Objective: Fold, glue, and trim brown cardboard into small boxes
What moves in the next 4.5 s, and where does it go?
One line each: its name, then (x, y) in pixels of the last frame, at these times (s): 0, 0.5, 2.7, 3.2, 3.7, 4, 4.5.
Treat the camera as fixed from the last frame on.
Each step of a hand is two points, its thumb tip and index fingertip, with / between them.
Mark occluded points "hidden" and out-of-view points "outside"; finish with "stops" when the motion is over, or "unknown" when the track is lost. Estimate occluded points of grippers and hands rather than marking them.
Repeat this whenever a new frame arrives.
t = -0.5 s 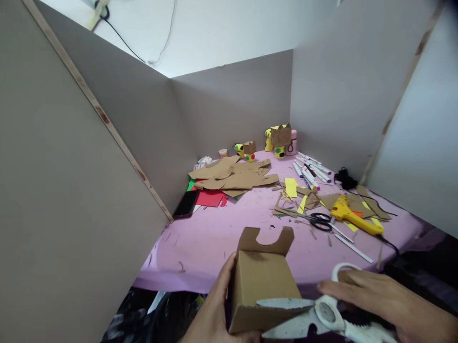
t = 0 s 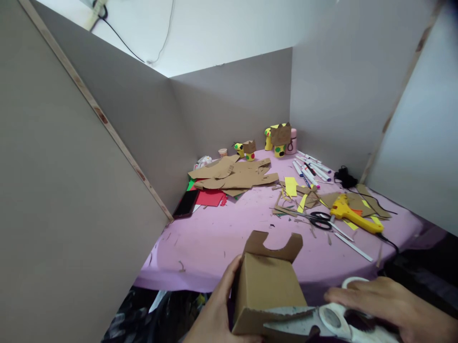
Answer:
small brown cardboard box: (269, 289) (267, 286) (252, 283) (244, 253) (253, 254) (262, 295) (248, 304)
large white-handled scissors: hidden (333, 310) (341, 263) (319, 261) (301, 250) (298, 261) (336, 290)
left hand: outside/(245, 254) outside/(242, 254) (249, 330)/(238, 248) (244, 272)/(219, 251) (242, 284)/(210, 245) (239, 321)/(230, 246) (224, 293)/(226, 267)

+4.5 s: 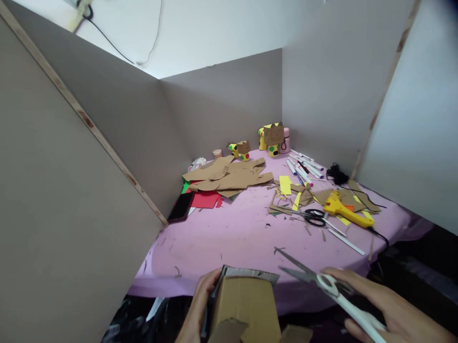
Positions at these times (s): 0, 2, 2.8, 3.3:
small brown cardboard box: (245, 307) hidden (243, 320) (274, 325)
large white-handled scissors: (330, 287) (325, 312) (336, 291) (276, 285)
narrow cardboard strip: hidden hidden (247, 285) (266, 301)
right hand: (340, 318)/(319, 275) (358, 340)/(323, 295) (353, 326)/(323, 277) (287, 311)/(267, 295)

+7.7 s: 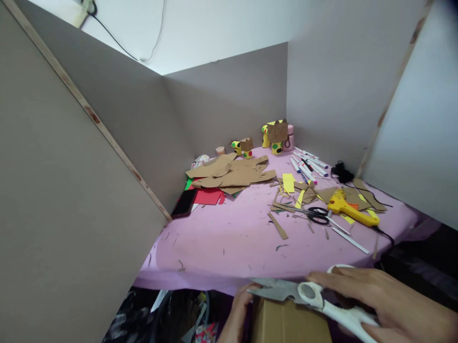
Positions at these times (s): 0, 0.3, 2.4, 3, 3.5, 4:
small brown cardboard box: (288, 322) (290, 321) hidden (281, 315) (276, 305) (256, 296)
large white-handled scissors: (312, 296) (312, 297) (312, 268) (278, 255) (287, 258) (315, 241)
right hand: (357, 325)/(315, 282) (340, 318)/(305, 295) (315, 300)/(292, 275) (283, 285)/(269, 246) (283, 286)/(270, 252) (310, 253)/(298, 242)

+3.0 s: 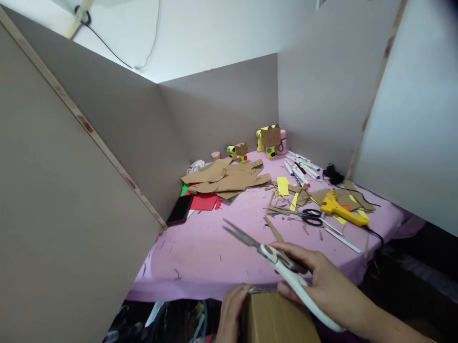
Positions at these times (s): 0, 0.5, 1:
small brown cardboard box: (278, 319) (272, 309) (253, 301)
large white-handled scissors: (273, 258) (282, 261) (310, 243)
right hand: (279, 288)/(264, 250) (279, 289)/(266, 256) (305, 255)/(293, 244)

